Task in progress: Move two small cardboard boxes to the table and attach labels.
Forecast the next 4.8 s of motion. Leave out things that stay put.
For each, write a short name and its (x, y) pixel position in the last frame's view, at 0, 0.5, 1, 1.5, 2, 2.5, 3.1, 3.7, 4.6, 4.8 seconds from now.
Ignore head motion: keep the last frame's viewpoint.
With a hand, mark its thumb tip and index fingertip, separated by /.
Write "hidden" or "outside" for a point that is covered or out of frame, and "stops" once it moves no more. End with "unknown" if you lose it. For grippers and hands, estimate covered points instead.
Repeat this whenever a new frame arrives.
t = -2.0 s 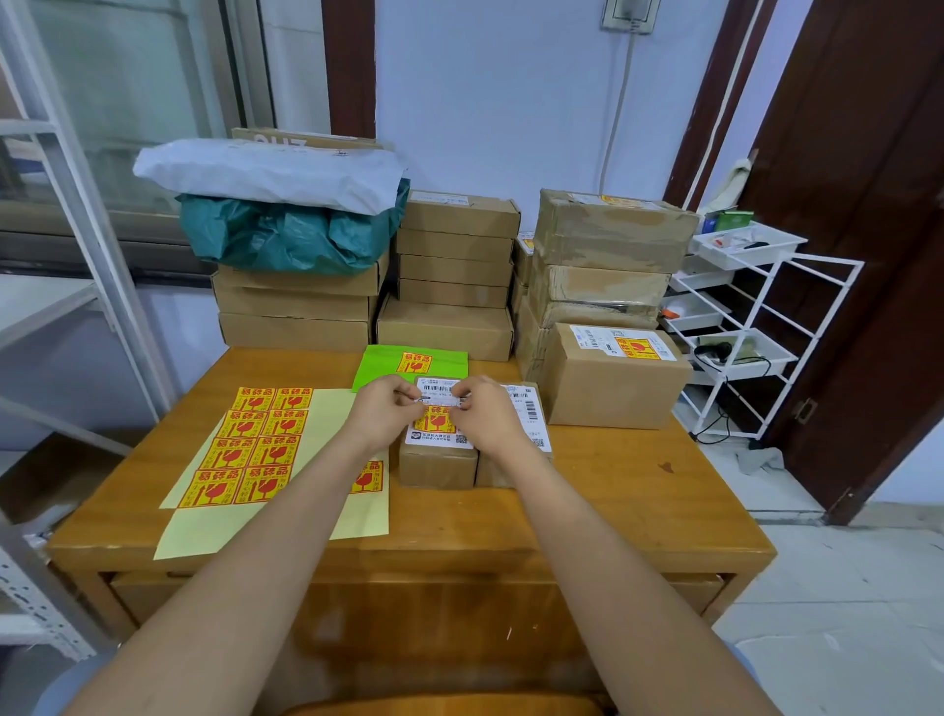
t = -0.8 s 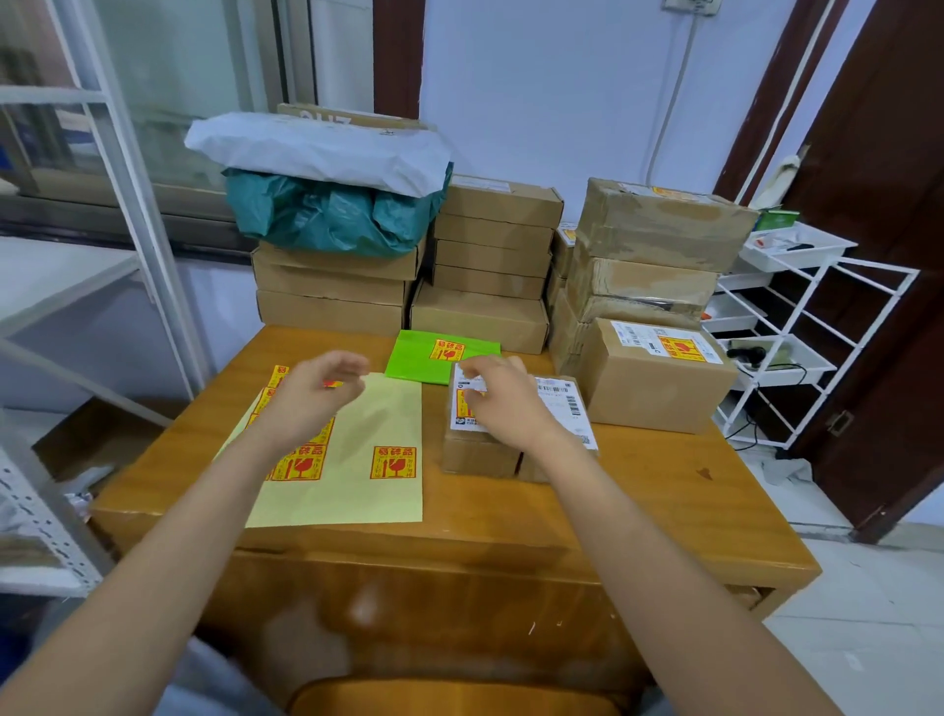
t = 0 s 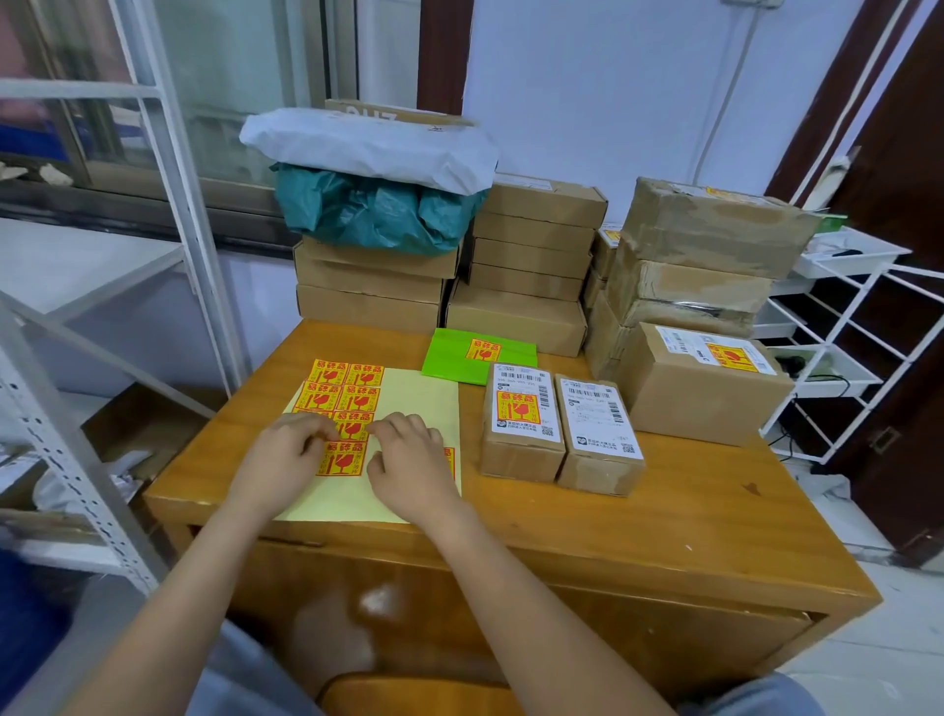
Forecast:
yellow and red fragile sticker: (342, 459) (342, 459) (342, 459) (344, 460) (403, 400) (528, 397) (602, 376) (572, 395) (588, 403) (590, 408)
left hand: (311, 438)/(336, 440) (332, 446)/(332, 450) (316, 446)/(341, 436) (320, 444)/(343, 435) (343, 392)/(374, 382) (513, 378)/(512, 394) (577, 365)/(586, 383) (553, 382)/(553, 402) (578, 390)/(570, 405) (578, 398)/(571, 411)
right hand: (376, 448)/(371, 418) (368, 451)/(371, 423) (360, 452)/(359, 446) (370, 444)/(372, 438) (428, 395)/(424, 395) (559, 393)/(538, 388) (600, 372)/(603, 392) (581, 392)/(585, 414) (596, 400)/(599, 414) (595, 401)/(599, 413)

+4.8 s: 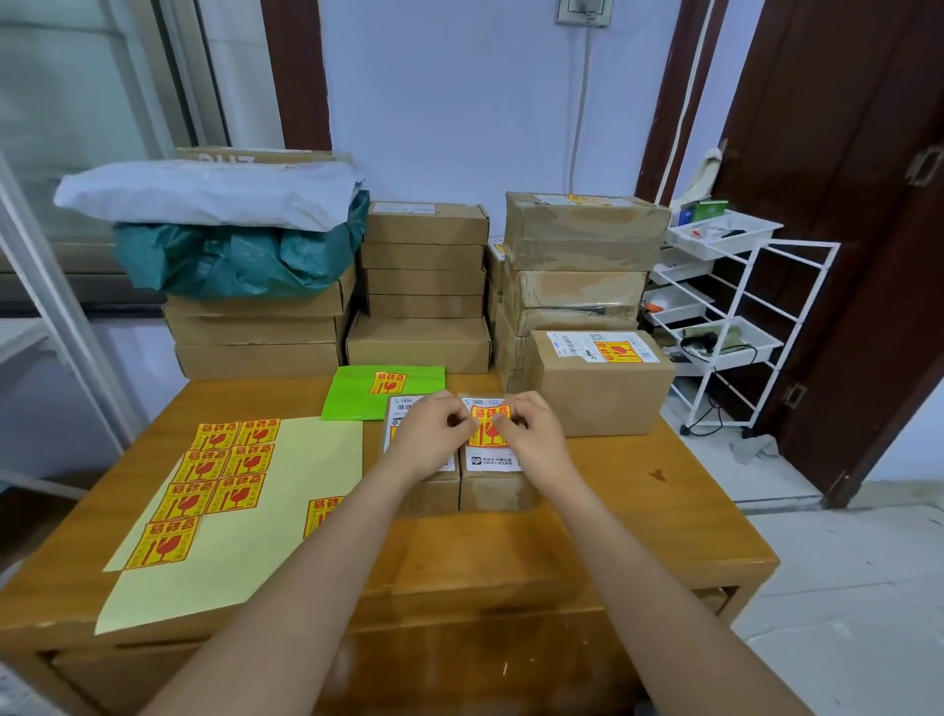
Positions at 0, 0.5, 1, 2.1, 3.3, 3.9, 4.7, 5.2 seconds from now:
small cardboard box with shipping label: (428, 472) (428, 472) (428, 472) (428, 472) (428, 472) (428, 472) (420, 452) (427, 472)
yellow and red fragile sticker: (488, 427) (489, 425) (488, 423) (488, 432) (486, 433) (665, 450) stops
left hand: (475, 419)/(470, 433) (479, 431)/(469, 436) (478, 434)/(465, 431) (473, 420)/(465, 410) (468, 414)/(464, 413) (434, 386)/(451, 381) (396, 428)/(396, 418) (404, 450)/(402, 446)
right hand: (495, 418)/(502, 429) (489, 423)/(500, 431) (486, 428)/(499, 434) (517, 425)/(497, 406) (504, 424)/(495, 402) (515, 422)/(493, 405) (524, 439)/(521, 425) (533, 464)/(529, 451)

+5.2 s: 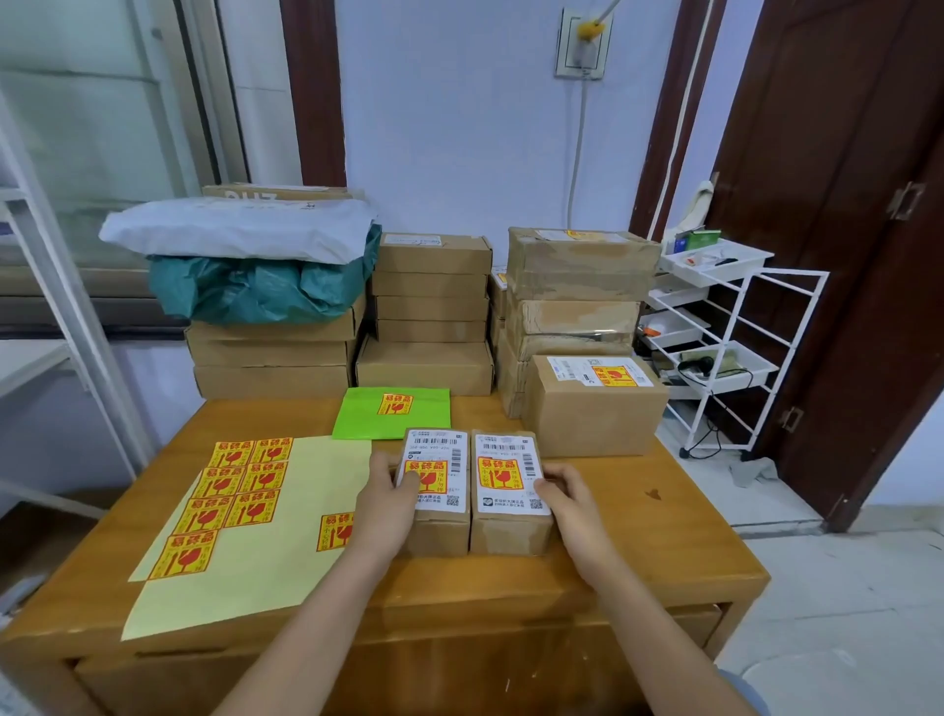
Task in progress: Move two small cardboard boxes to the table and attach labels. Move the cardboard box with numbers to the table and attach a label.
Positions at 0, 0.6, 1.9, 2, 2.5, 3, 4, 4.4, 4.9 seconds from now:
small cardboard box with shipping label: (435, 489) (533, 522) (592, 489) stops
small cardboard box with shipping label: (507, 490) (607, 516) (655, 487) (653, 486) (659, 481) stops
flat cardboard box marked 4-4: (432, 252) (432, 252) (432, 252) (432, 252) (432, 252) (432, 252) (433, 243) (433, 244) (434, 207)
left hand: (413, 468)/(411, 464) (512, 500)/(488, 494) (576, 464)/(552, 470) (572, 460)/(549, 465) (482, 421)/(465, 418) (441, 346)/(425, 348) (417, 261)/(395, 246) (411, 258)/(372, 232) (418, 240)/(392, 237)
right hand: (535, 482)/(531, 471) (622, 497)/(618, 485) (677, 466)/(663, 440) (666, 462)/(654, 436) (535, 415)/(520, 418) (491, 367)/(480, 361) (469, 260)/(485, 250) (469, 254)/(498, 247) (466, 204)/(491, 187)

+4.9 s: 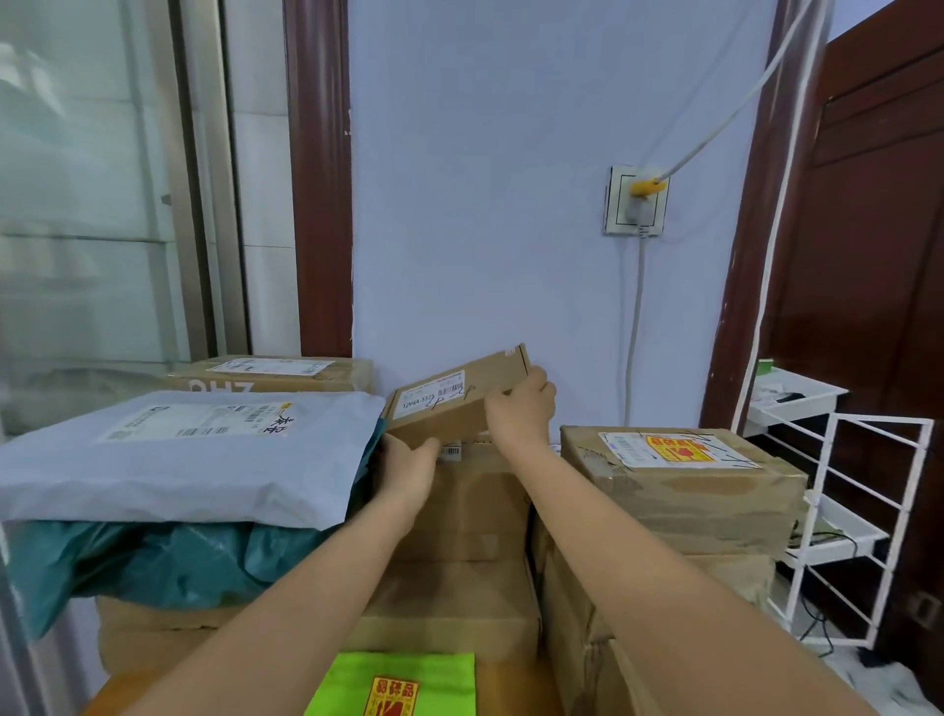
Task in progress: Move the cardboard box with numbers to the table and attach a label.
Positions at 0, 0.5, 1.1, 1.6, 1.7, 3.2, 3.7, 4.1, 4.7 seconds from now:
flat cardboard box marked 4-4: (459, 397) (507, 348) (590, 369) (521, 705) outside outside outside stops
left hand: (436, 440)/(402, 428) (481, 427)/(467, 421) (481, 410)/(459, 422) (331, 568)/(287, 617) (320, 607)/(270, 661) outside outside outside outside
right hand: (502, 392)/(533, 365) (563, 320)/(584, 283) (723, 314)/(733, 293) (711, 523)/(739, 529) (702, 587)/(725, 585) outside outside outside outside

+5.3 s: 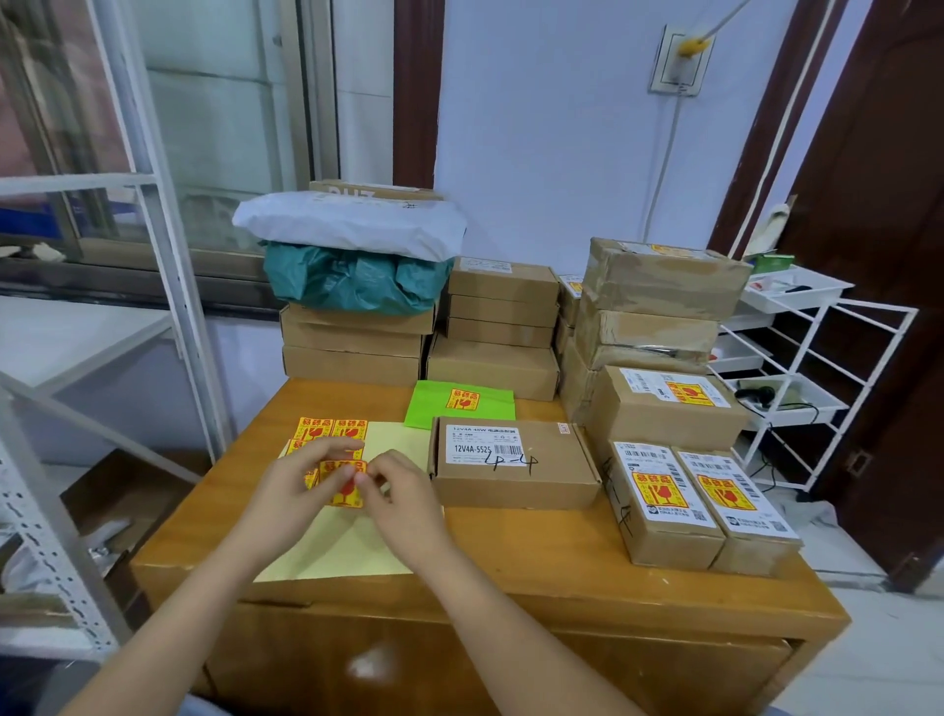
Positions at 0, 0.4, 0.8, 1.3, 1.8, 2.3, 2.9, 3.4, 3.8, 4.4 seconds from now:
yellow and red fragile sticker: (342, 483) (485, 428) (529, 448) (527, 438) (531, 447) stops
left hand: (353, 468)/(372, 447) (473, 414)/(476, 402) (516, 433)/(517, 425) (510, 426)/(512, 418) (518, 441)/(518, 428) (515, 441)/(518, 429) (507, 444)/(510, 424) (521, 439)/(502, 411) (510, 431)/(503, 411) (513, 454)/(510, 419)
right hand: (356, 472)/(361, 486) (494, 418)/(500, 435) (542, 439)/(553, 455) (536, 431)/(547, 449) (538, 444)/(553, 458) (534, 439)/(544, 447) (543, 440)/(556, 410) (529, 437)/(551, 409) (548, 435)/(554, 406) (540, 454)/(552, 407)

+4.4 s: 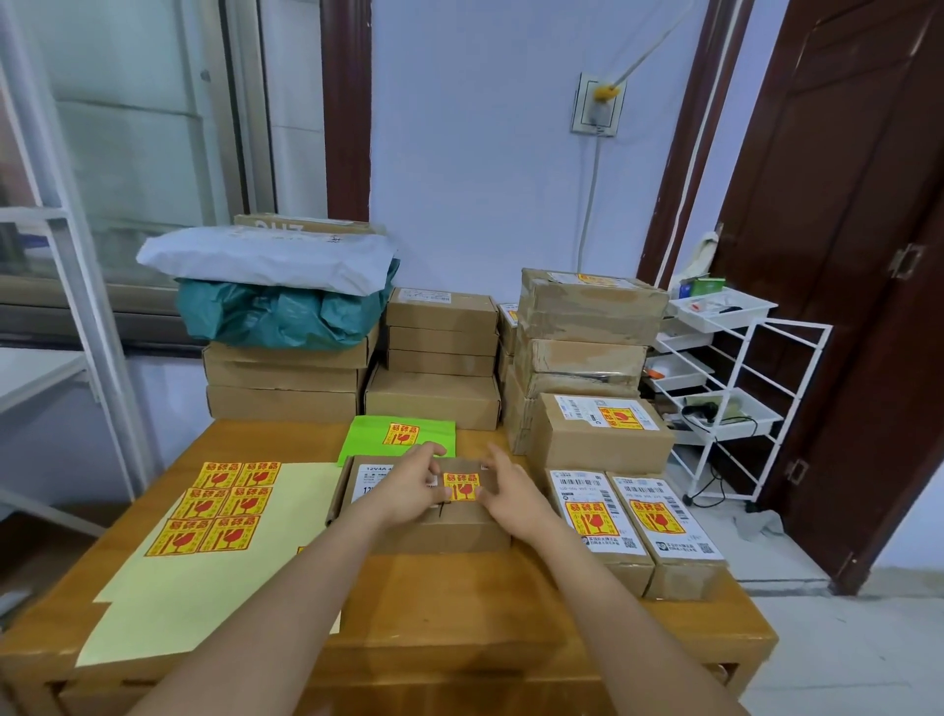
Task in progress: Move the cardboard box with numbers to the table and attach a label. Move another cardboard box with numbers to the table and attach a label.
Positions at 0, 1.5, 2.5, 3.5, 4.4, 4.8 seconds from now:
flat cardboard box marked 2-2: (443, 310) (445, 301) (456, 238) (502, 279) (424, 465) (426, 467)
yellow and red fragile sticker: (460, 486) hidden hidden (468, 467) hidden hidden
left hand: (448, 491)/(445, 454) (423, 316)/(395, 289) (449, 279)/(422, 283) (433, 298)/(421, 304) (368, 451)/(363, 471) (366, 446)/(368, 462)
right hand: (475, 488)/(488, 439) (473, 328)/(484, 309) (473, 248)/(495, 204) (573, 282)/(583, 248) (488, 458)/(505, 437) (492, 459)/(506, 441)

